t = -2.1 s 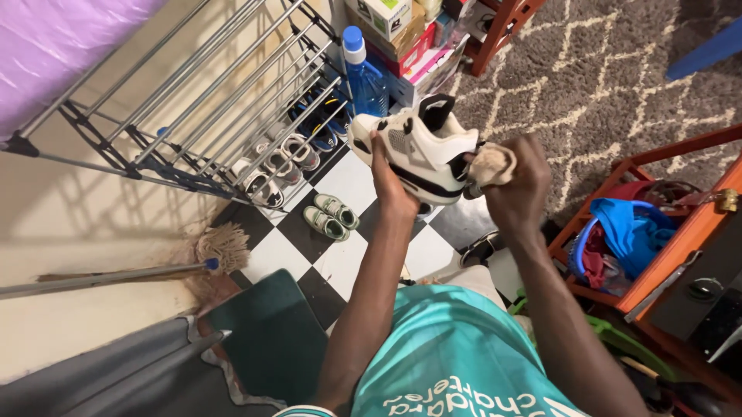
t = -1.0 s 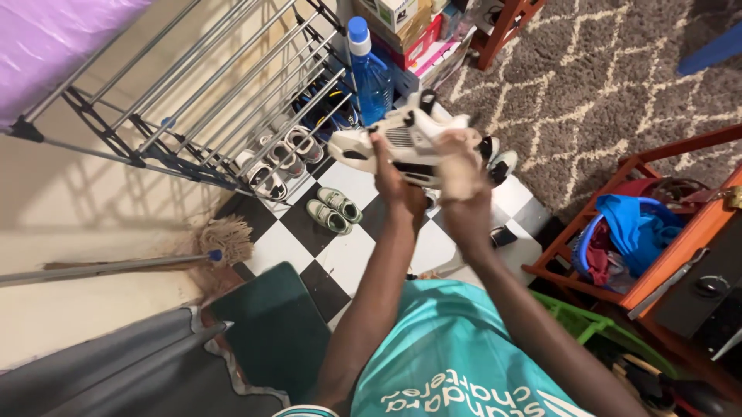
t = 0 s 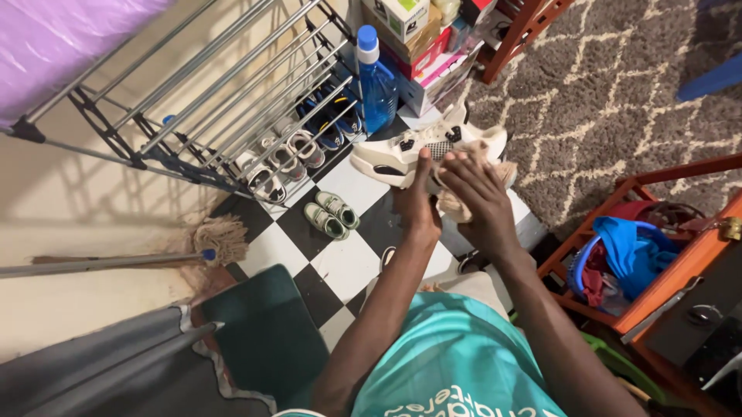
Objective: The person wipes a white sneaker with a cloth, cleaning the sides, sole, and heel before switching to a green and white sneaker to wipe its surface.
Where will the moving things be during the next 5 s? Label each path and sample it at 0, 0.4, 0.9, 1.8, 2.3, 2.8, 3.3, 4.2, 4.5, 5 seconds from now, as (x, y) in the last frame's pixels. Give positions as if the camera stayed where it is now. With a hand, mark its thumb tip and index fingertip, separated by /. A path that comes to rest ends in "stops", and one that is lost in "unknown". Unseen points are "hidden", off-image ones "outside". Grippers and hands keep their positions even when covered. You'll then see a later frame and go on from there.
white sneaker with black trim: (427, 153) (428, 160) (440, 166) (421, 171) (381, 175) (352, 187) (323, 180) (262, 186) (262, 182) (265, 174)
beige cloth: (473, 180) (489, 183) (526, 189) (472, 208) (437, 185) (371, 193) (334, 180) (289, 189) (288, 191) (283, 187)
left hand: (423, 154)/(411, 149) (413, 156)/(407, 151) (418, 161)/(417, 160) (393, 156)/(431, 147) (341, 167)/(373, 154) (313, 179)/(336, 172) (309, 202)/(303, 199) (279, 203)/(271, 204) (274, 211)/(262, 212) (283, 208)/(269, 208)
right hand: (459, 209)/(444, 171) (473, 201)/(473, 169) (523, 174)/(505, 172) (457, 198)/(454, 198) (418, 193)/(426, 182) (358, 203)/(363, 193) (328, 188)/(328, 180) (286, 200)/(283, 185) (282, 201)/(281, 190) (280, 196)/(277, 192)

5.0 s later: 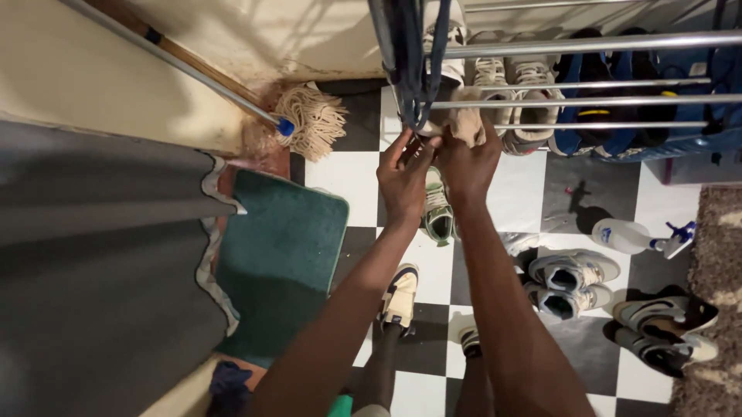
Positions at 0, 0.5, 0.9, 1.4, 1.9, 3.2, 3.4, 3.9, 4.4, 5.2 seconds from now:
white sneaker with black trim: (441, 67) (441, 65) (431, 60) (423, 77) stops
beige cloth: (467, 119) (490, 116) (468, 123) (480, 155) (465, 183) (575, 345) outside outside outside outside
green and white sneaker: (470, 195) (470, 195) (470, 195) hidden hidden (529, 266) (583, 333) outside outside outside
left hand: (433, 145)/(414, 124) (434, 123)/(418, 123) (436, 111)/(420, 112) (406, 141)/(413, 139) (417, 153)/(423, 155) (500, 276)/(501, 280) (526, 329)/(528, 338) outside outside outside
right hand: (448, 128)/(451, 117) (467, 118)/(467, 109) (459, 126)/(455, 120) (485, 144)/(484, 134) (465, 178)/(470, 157) (591, 348)/(585, 336) outside/(651, 412) outside outside unknown

